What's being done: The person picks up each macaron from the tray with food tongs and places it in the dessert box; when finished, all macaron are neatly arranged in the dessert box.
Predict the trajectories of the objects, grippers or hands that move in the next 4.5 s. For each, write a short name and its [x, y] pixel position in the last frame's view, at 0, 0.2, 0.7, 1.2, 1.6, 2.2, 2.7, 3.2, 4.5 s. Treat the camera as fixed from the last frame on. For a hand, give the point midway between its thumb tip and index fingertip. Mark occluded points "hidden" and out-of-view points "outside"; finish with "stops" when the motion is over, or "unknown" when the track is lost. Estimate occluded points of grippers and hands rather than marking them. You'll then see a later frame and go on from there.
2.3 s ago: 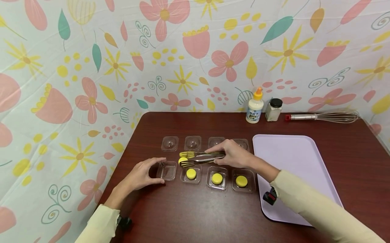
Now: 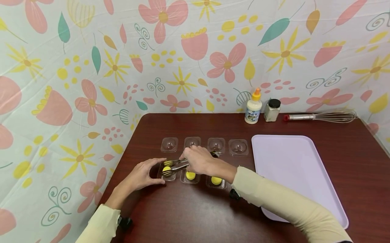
metal food tongs: [183, 163] [183, 163] [191, 158] [212, 145] [249, 143] [319, 151] [345, 158] [354, 161] [362, 173]
left hand: [172, 171] [172, 171] [172, 170] [173, 170] [172, 165] [170, 160] [169, 157] [173, 153] [225, 139]
right hand: [191, 163] [192, 163] [198, 158] [222, 148] [254, 145] [323, 152] [354, 158] [366, 164] [292, 160]

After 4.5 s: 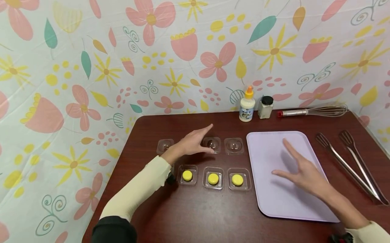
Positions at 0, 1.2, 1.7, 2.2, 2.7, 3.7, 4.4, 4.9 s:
clear domed plastic lid: [234, 146] [234, 146] [234, 144] [231, 149] [232, 161] [237, 174] stops
left hand: [220, 138] [239, 144] [238, 142] [234, 147] [235, 161] [242, 175] stops
right hand: [286, 156] [248, 177] stops

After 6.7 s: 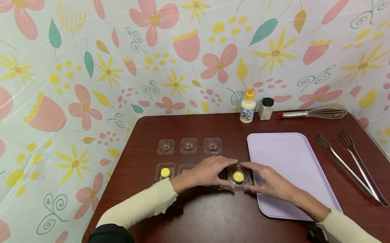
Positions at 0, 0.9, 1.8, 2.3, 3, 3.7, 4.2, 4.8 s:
clear domed plastic lid: [213, 146] [213, 146] [213, 146] [212, 146] [209, 143] [211, 158] [212, 170] [213, 174]
left hand: [242, 173] [216, 137] [215, 144] [215, 145] [213, 143] [212, 158] [214, 169] [215, 174]
right hand: [249, 176] [228, 175] stops

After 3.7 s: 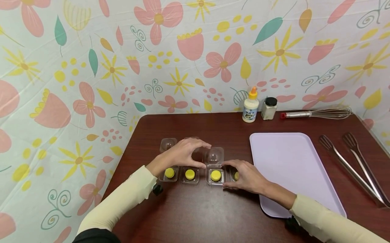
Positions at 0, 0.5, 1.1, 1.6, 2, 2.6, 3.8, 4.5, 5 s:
clear domed plastic lid: [213, 157] [215, 169] [216, 173] [216, 173] [215, 174] [216, 173] [215, 174] [215, 174] hidden
left hand: [214, 157] [216, 168] [217, 173] [218, 174] [218, 175] [218, 175] [214, 164] [198, 141] [193, 141]
right hand: [228, 174] [230, 173] [228, 173] [228, 173] [228, 174] [228, 175] [225, 170] [209, 169] [201, 172]

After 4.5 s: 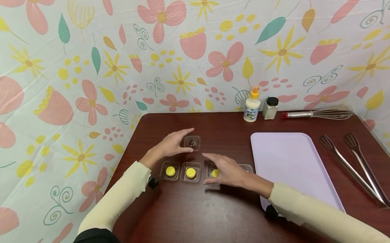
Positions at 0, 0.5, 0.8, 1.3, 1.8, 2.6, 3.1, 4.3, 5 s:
clear domed plastic lid: [192, 143] [192, 143] [192, 143] [192, 143] [192, 143] [191, 143] [190, 149] [191, 168] [191, 171]
left hand: [200, 140] [195, 140] [195, 141] [195, 142] [195, 143] [194, 143] [192, 149] [191, 167] [192, 171]
right hand: [210, 168] [202, 171] [202, 171] [201, 171] [202, 171] [202, 170] [202, 170] [201, 167] [202, 170]

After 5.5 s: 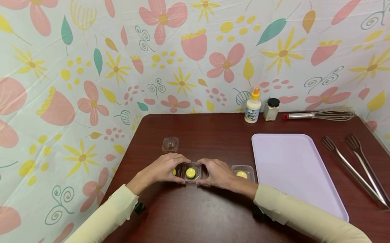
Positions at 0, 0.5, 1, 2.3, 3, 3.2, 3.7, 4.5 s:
left hand: [194, 173] [195, 173] [195, 172] [173, 139] [175, 141] [176, 143] stops
right hand: [203, 172] [204, 172] [204, 171] [190, 169] [184, 170] stops

